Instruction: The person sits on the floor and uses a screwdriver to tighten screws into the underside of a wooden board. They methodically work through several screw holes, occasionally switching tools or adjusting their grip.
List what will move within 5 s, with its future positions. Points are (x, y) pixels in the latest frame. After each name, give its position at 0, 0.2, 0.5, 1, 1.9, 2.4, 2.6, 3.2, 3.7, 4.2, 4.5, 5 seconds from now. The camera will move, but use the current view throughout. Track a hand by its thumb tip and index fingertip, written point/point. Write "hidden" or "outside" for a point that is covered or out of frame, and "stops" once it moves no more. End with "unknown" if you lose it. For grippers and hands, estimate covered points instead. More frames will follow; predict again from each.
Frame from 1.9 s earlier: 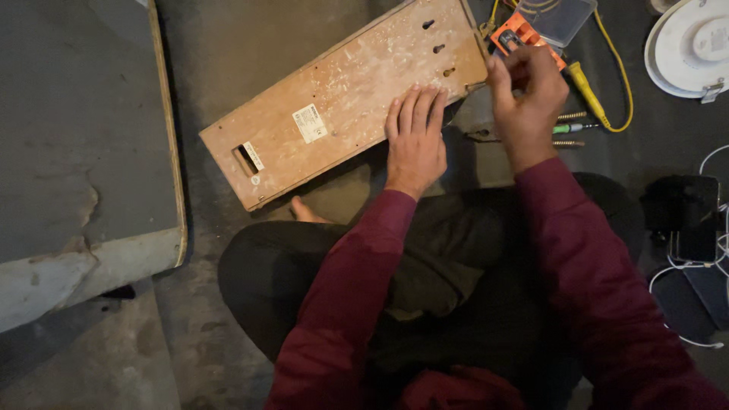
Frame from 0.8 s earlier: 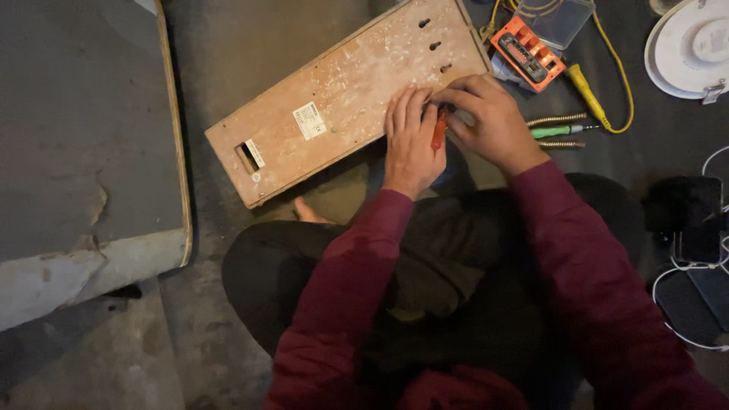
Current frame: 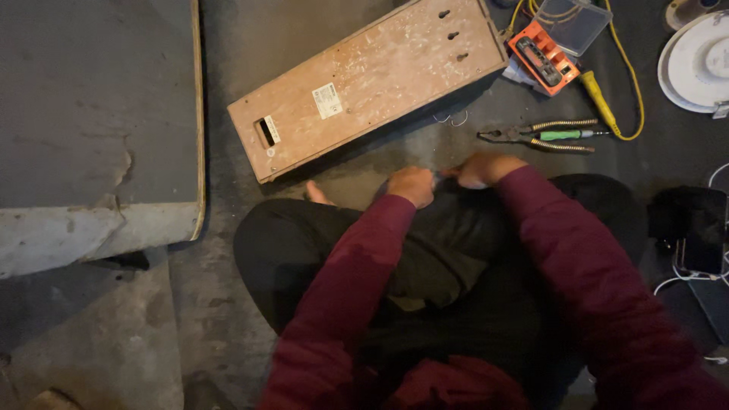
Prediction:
red-handled screwdriver: (451, 173) (447, 180) (463, 171) (453, 158) (449, 149) (467, 141) (491, 120) (566, 69) (555, 65) (541, 65) (539, 60) (520, 60)
yellow-handled screwdriver: hidden hidden hidden hidden (462, 136) (457, 149) (457, 142) (519, 77) (533, 63) (526, 61) (524, 59) (513, 59)
left hand: (425, 192)/(425, 188) (427, 196)/(430, 190) (433, 199)/(445, 192) (436, 196)/(445, 188) (440, 184)/(441, 164) (434, 180)/(428, 172) (433, 170)/(431, 163) (449, 120)/(451, 93) (445, 137)/(454, 82) stops
right hand: (459, 177)/(463, 176) (451, 182)/(461, 180) (465, 172)/(491, 171) (467, 175)/(471, 182) (454, 164)/(452, 168) (462, 150)/(475, 149) (484, 129)/(493, 133) (539, 59)/(555, 37) (541, 55)/(561, 34) (534, 58)/(554, 26) (528, 51)/(552, 17) (512, 52)/(521, 34)

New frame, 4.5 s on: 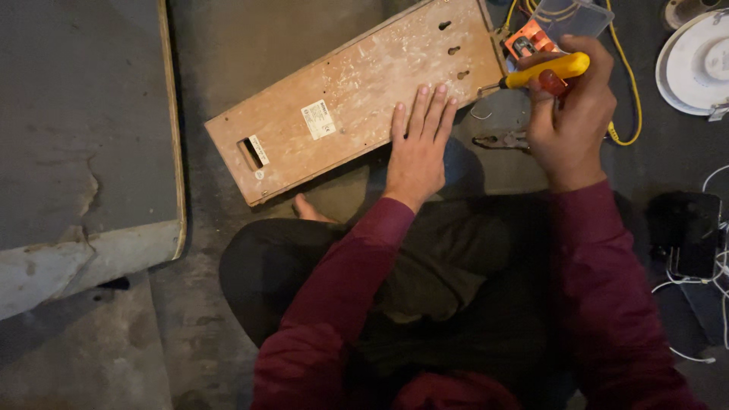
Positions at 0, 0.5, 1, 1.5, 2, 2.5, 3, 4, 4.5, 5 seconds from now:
red-handled screwdriver: (552, 84) (533, 85) (527, 82) (601, 73) (562, 79) (549, 81) (571, 76) (567, 77) (564, 83) (573, 85)
yellow-handled screwdriver: (531, 75) (519, 76) (518, 70) (563, 93) (510, 111) (486, 100) (498, 101) (510, 107) (499, 113) (511, 116)
left hand: (436, 150)/(450, 96) (437, 148)/(450, 96) (436, 148)/(449, 97) (442, 143)/(451, 90) (469, 144)/(471, 121) (438, 114)/(437, 104) (438, 117)/(437, 107) (455, 131)/(454, 118) (460, 127)/(454, 115) (461, 135)/(461, 121)
right hand: (539, 72)/(571, 39) (523, 73)/(537, 58) (516, 73)/(541, 50) (586, 58)/(602, 50) (551, 72)/(541, 74) (527, 74)/(519, 81) (549, 70)/(537, 82) (550, 69)/(541, 87) (538, 69)/(542, 95) (553, 62)/(552, 103)

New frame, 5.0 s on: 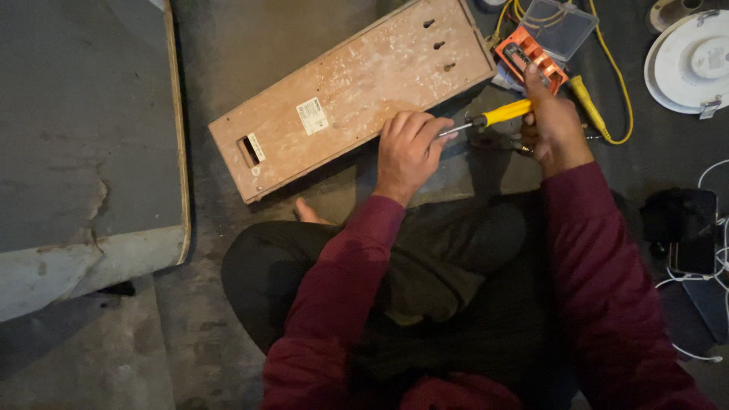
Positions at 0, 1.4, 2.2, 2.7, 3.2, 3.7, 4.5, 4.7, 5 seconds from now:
long wooden box: (351, 97) (351, 97) (351, 97) (347, 99) (343, 99) (341, 68) (330, 53) (343, 66) (348, 70)
red-handled screwdriver: (555, 85) (585, 75) hidden hidden hidden (438, 118) (421, 134) (418, 143) hidden
yellow-handled screwdriver: (494, 116) (513, 101) (507, 107) stops
left hand: (448, 138)/(446, 124) (438, 126)/(441, 126) (412, 123)/(404, 88) (349, 102)/(312, 66) (407, 129)/(365, 71) (403, 81)/(356, 30) (252, 77)/(227, 87) (274, 82)/(244, 93) (287, 94)/(255, 101)
right hand: (533, 65)/(536, 104) (569, 53)/(577, 53) (466, 94)/(467, 112) (450, 107)/(449, 122) (429, 121)/(426, 125) (435, 118)/(436, 113) (417, 133)/(414, 131) (411, 119)/(403, 120) (405, 114)/(403, 108)

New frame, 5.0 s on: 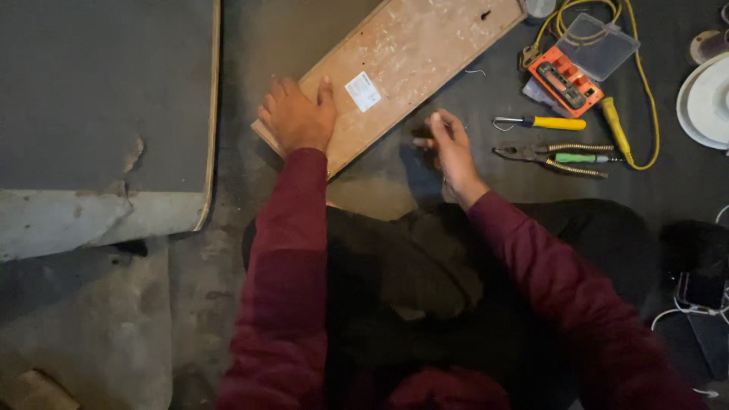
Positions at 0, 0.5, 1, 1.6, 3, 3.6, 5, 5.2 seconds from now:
long wooden box: (393, 71) (402, 88) (393, 63) (383, 61) stops
orange audio module: (564, 82) (564, 82) (564, 82) (578, 97) (483, 128) stops
clear plastic bit case: (584, 58) (584, 58) (584, 58) (584, 58) (569, 93) (540, 94) (545, 117) (531, 119)
yellow soldering iron: (614, 121) (614, 121) (614, 121) (614, 121) (614, 121) (614, 121) (585, 141) (574, 151)
left hand: (327, 85)/(294, 88) (335, 106)/(298, 93) (326, 89)/(293, 77) (451, 163)/(462, 126) (448, 180)/(467, 149) (452, 178)/(467, 146) (460, 180)/(471, 144) (462, 178)/(474, 143)
right hand: (440, 122)/(437, 115) (431, 127)/(426, 121) (425, 146)/(427, 137) (567, 123)/(602, 99) (576, 107)/(603, 90) (506, 120)/(541, 105) (550, 109)/(569, 114) (544, 116)/(562, 122)

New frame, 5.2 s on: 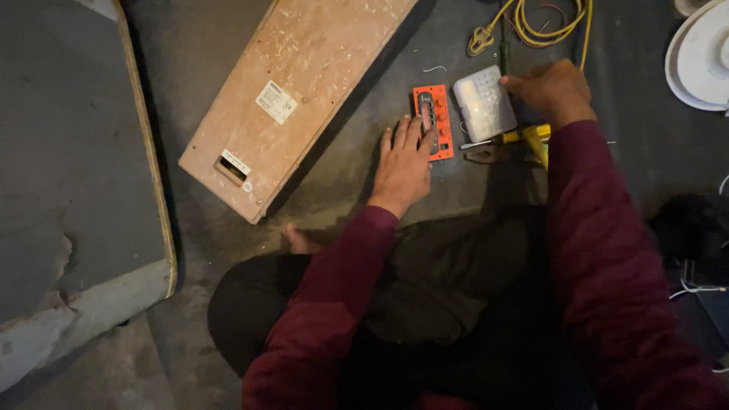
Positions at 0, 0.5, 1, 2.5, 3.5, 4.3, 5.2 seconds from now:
long wooden box: (300, 71) (300, 71) (300, 71) (300, 71) (297, 63) (301, 103) (310, 139)
red-handled screwdriver: hidden hidden hidden (438, 103) (450, 98) (496, 37) (486, 96)
clear plastic bit case: (484, 104) (479, 119) stops
small metal screw: hidden hidden hidden (420, 112) (293, 65) (340, 63) (354, 104)
left hand: (427, 167)/(433, 127) (428, 170)/(432, 131) (427, 165)/(432, 129) (419, 127)/(418, 106) (304, 76)/(297, 64) (344, 73)/(341, 63) (353, 117)/(348, 104)
right hand: (507, 79)/(528, 81) (536, 58)/(552, 23) (531, 40)/(535, 35) (429, 115)/(429, 118) (438, 100)/(436, 94) (480, 33)/(479, 33) (475, 92)/(476, 87)

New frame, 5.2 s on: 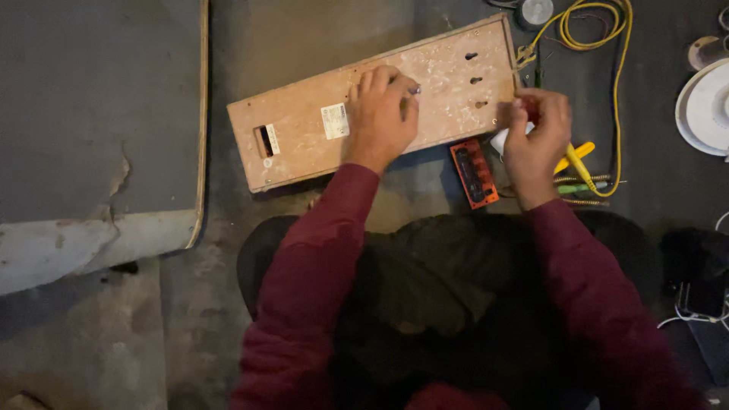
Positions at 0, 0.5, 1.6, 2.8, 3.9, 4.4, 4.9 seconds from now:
long wooden box: (376, 109) (379, 106) (383, 94) (385, 96) (389, 102) (383, 103) (382, 105)
red-handled screwdriver: (529, 108) (429, 76) (360, 56) (365, 61) (409, 27) (381, 34) (352, 38)
small metal screw: (416, 91) (344, 84) (350, 74) (353, 73) hidden hidden hidden
left hand: (412, 102)/(410, 90) (346, 93)/(344, 85) (353, 81)/(346, 76) (355, 81)/(349, 77) (358, 76)/(342, 55) (355, 80)/(338, 59) (357, 75)/(349, 61)
right hand: (520, 104)/(521, 99) (409, 76)/(411, 69) (361, 56)/(353, 46) (360, 64)/(362, 51) (404, 28)/(406, 19) (383, 30)/(385, 11) (353, 39)/(350, 20)

